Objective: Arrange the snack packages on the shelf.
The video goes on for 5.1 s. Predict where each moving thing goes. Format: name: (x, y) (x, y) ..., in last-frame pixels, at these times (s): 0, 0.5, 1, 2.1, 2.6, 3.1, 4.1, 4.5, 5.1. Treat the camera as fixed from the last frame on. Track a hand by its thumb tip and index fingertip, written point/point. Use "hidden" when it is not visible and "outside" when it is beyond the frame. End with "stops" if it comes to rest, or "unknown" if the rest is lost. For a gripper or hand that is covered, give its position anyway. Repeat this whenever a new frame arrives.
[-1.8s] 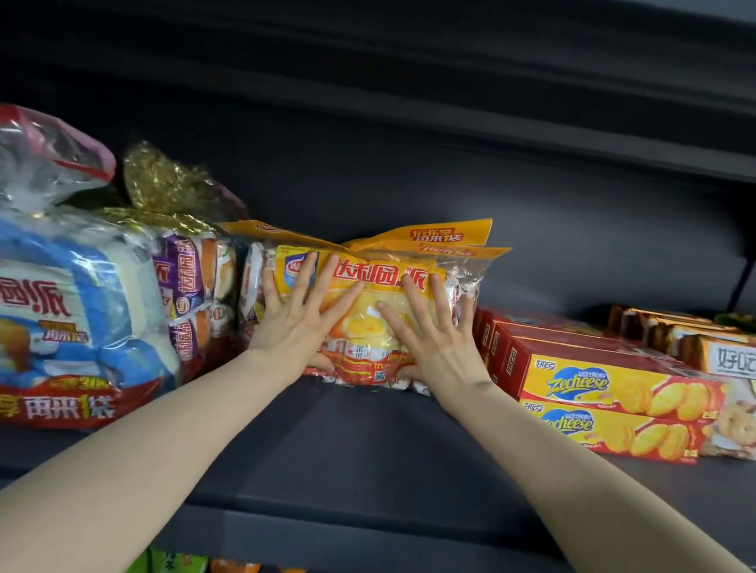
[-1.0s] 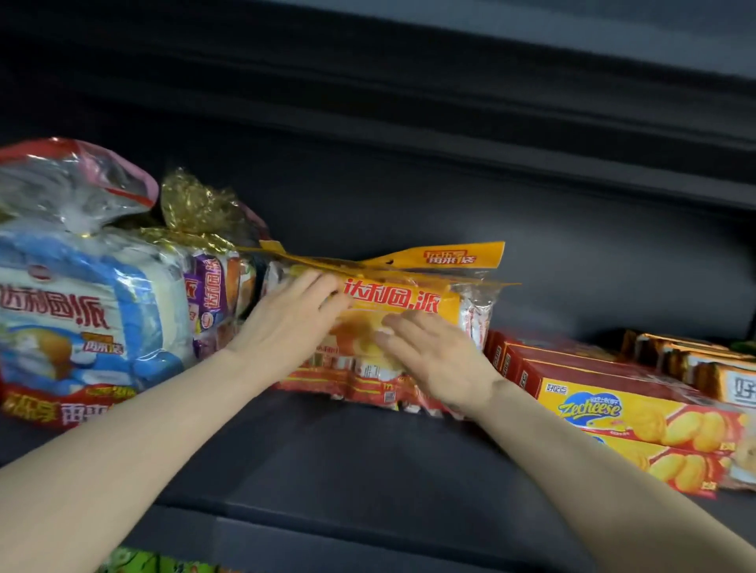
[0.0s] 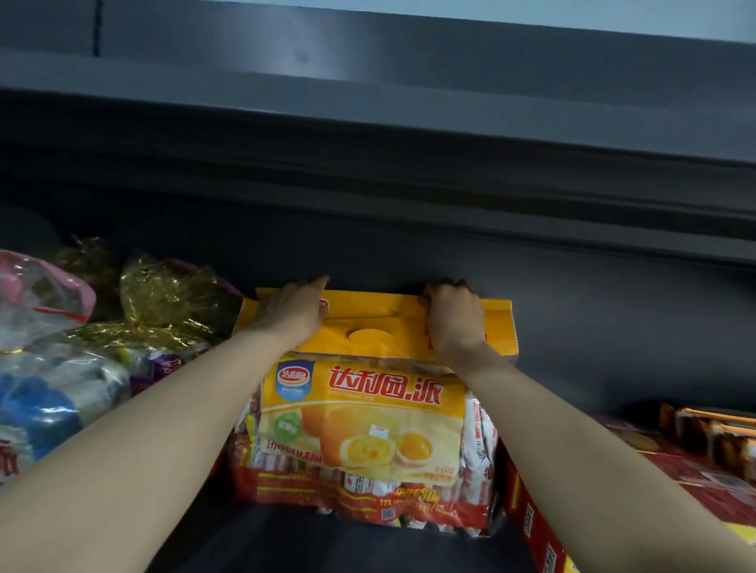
blue pie bag with red-edged clear top: (41, 396) (41, 396) (41, 396) (41, 396) (41, 396) (41, 396) (41, 396) (41, 396) (43, 429)
left hand: (324, 302)/(324, 279) (351, 302)/(341, 302) (342, 297)/(343, 288) (353, 394)/(326, 326) (364, 382)/(336, 320) (316, 314)/(322, 303) (257, 416)/(259, 340) outside outside
right hand: (430, 297)/(427, 297) (422, 304)/(422, 292) (398, 349)/(406, 329) (389, 389)/(416, 342) (408, 341)/(416, 322) (444, 334)/(439, 301) (313, 402)/(326, 340) (72, 476)/(88, 384) outside

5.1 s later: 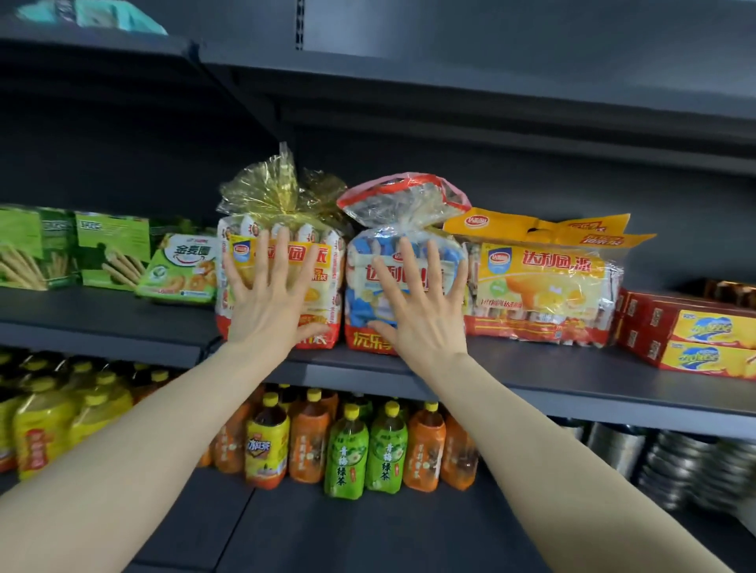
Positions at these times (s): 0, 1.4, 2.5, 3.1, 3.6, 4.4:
left hand: (328, 330)/(305, 241) (362, 293)/(357, 227) (385, 177)/(381, 197) (409, 197)/(414, 177) (376, 194)/(377, 193) (395, 157)/(398, 171)
right hand: (372, 320)/(383, 257) (415, 253)/(428, 236) (441, 193)/(442, 198) (424, 200)/(427, 198) (447, 196)/(442, 201) (449, 183)/(443, 185)

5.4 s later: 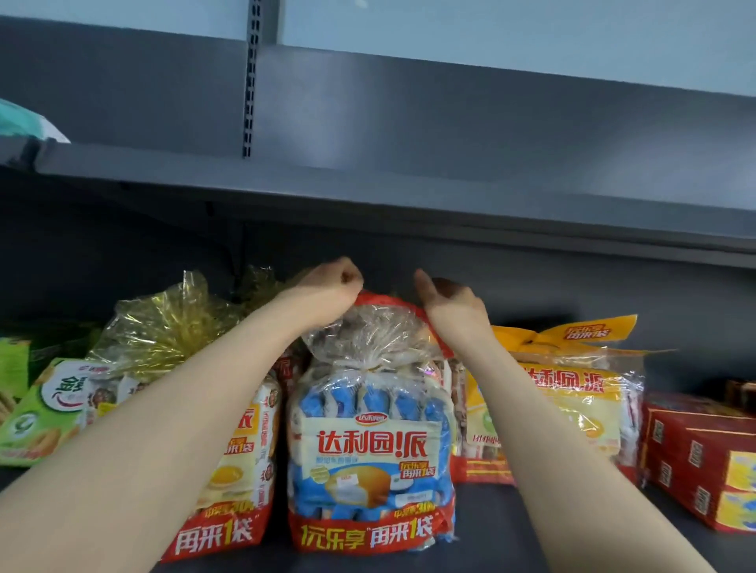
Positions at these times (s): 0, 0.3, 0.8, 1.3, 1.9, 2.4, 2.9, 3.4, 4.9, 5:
yellow pie bag with gathered gold top: (213, 447) (213, 447) (213, 447) (213, 447) (213, 447) (213, 447) (182, 436) (173, 443) (184, 442) (176, 437)
left hand: (360, 273)/(362, 278) (381, 269)/(374, 298) (360, 256)/(361, 298) (338, 343)/(335, 322) (344, 456)/(331, 377) (191, 424)/(162, 371) (131, 365)/(131, 350) (89, 337)/(98, 338) (165, 314)/(171, 312) (117, 300)/(126, 294)
right hand: (416, 270)/(426, 292) (400, 309)/(399, 306) (402, 294)/(405, 304) (437, 279)/(414, 305) (426, 402)/(433, 394) (384, 372)/(396, 339) (201, 290)/(208, 309) (254, 253)/(267, 268) (284, 280)/(279, 273) (285, 253)/(287, 248)

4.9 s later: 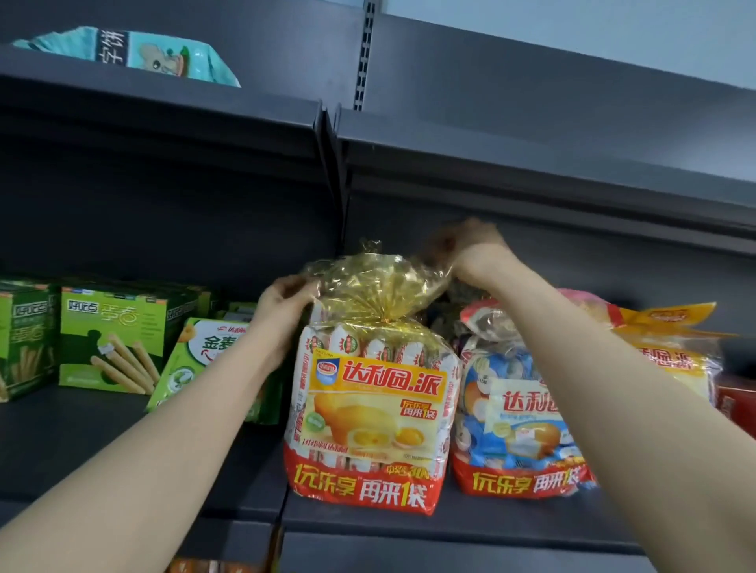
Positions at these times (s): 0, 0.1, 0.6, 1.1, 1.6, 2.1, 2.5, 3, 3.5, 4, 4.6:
blue pie bag with red-edged clear top: (523, 408) (523, 408) (523, 408) (528, 402) (549, 427) (549, 427) (543, 413) (523, 410) stops
yellow pie bag with gathered gold top: (373, 399) (370, 394) (370, 394) (377, 385) (380, 393) (386, 391) (390, 387) (400, 394) stops
green and white ring biscuit pack: (210, 366) (210, 366) (210, 366) (210, 366) (210, 366) (210, 366) (210, 366) (210, 366) (210, 366) (221, 368) (239, 357)
left hand: (317, 281)/(312, 280) (294, 265)/(282, 260) (414, 454)/(411, 346) (433, 439)/(423, 341) (367, 375)/(295, 312) (385, 432)/(309, 312) (410, 452)/(394, 338) (368, 438)/(389, 362) (133, 399)/(150, 333) (198, 406)/(213, 331) (225, 395)/(234, 305)
right hand: (440, 254)/(427, 248) (460, 229)/(452, 224) (484, 342)/(499, 301) (471, 405)/(528, 349) (362, 426)/(378, 353) (407, 410)/(417, 353) (510, 412)/(560, 353) (524, 396)/(549, 352) (214, 386)/(199, 337) (241, 406)/(250, 361) (250, 382)/(266, 341)

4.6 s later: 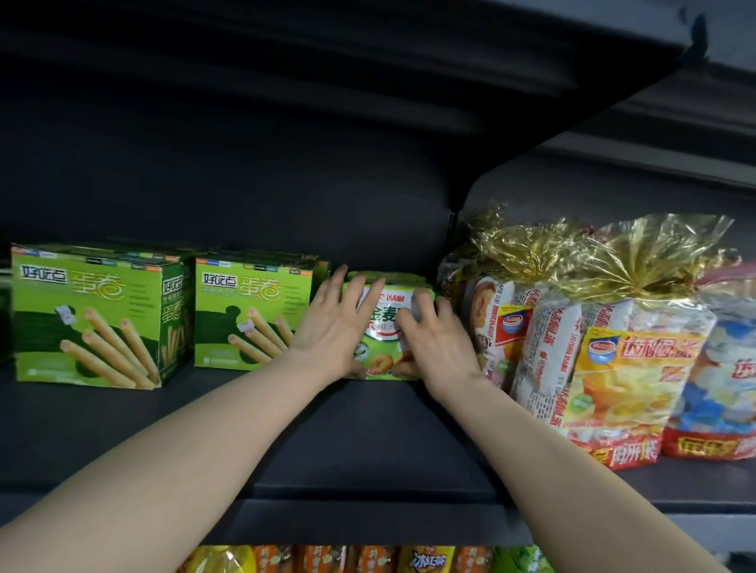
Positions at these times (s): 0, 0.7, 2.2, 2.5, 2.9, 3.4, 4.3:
green egg roll box: (89, 319) (89, 319) (89, 319) (89, 319) (89, 319) (128, 318) (109, 329)
left hand: (372, 372)/(377, 275) (374, 349)/(373, 270) (364, 345)/(377, 265) (337, 338)/(351, 266) (216, 327)/(199, 214) (122, 374)/(117, 242) (226, 289)/(229, 248)
right hand: (395, 357)/(407, 314) (397, 271)/(409, 267) (416, 322)/(412, 272) (400, 322)/(402, 265) (289, 315)/(285, 239) (249, 342)/(198, 278) (238, 287)/(281, 260)

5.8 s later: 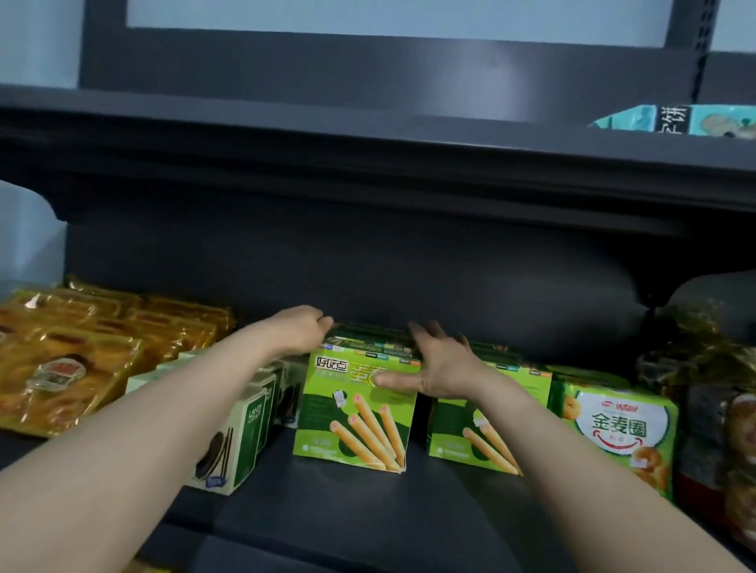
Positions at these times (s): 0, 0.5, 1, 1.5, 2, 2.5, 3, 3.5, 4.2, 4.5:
green egg roll box: (357, 408) (351, 411) (350, 405) (346, 403) (357, 400) (352, 407) (362, 407) (351, 406) (334, 406) (334, 406)
left hand: (331, 317)/(321, 314) (335, 320)/(341, 332) (346, 387)/(356, 326) (321, 408)/(363, 314) (356, 431)/(388, 330) (364, 405)/(350, 320) (365, 393)/(347, 327) (338, 389)/(348, 337) (161, 468)/(191, 346) (176, 454)/(203, 370)
right hand: (376, 378)/(404, 324) (372, 384)/(391, 339) (363, 407)/(368, 336) (358, 422)/(391, 330) (442, 439)/(474, 343) (390, 410)/(432, 325) (388, 405)/(417, 343) (374, 400)/(398, 336) (184, 457)/(222, 378) (192, 459)/(234, 389)

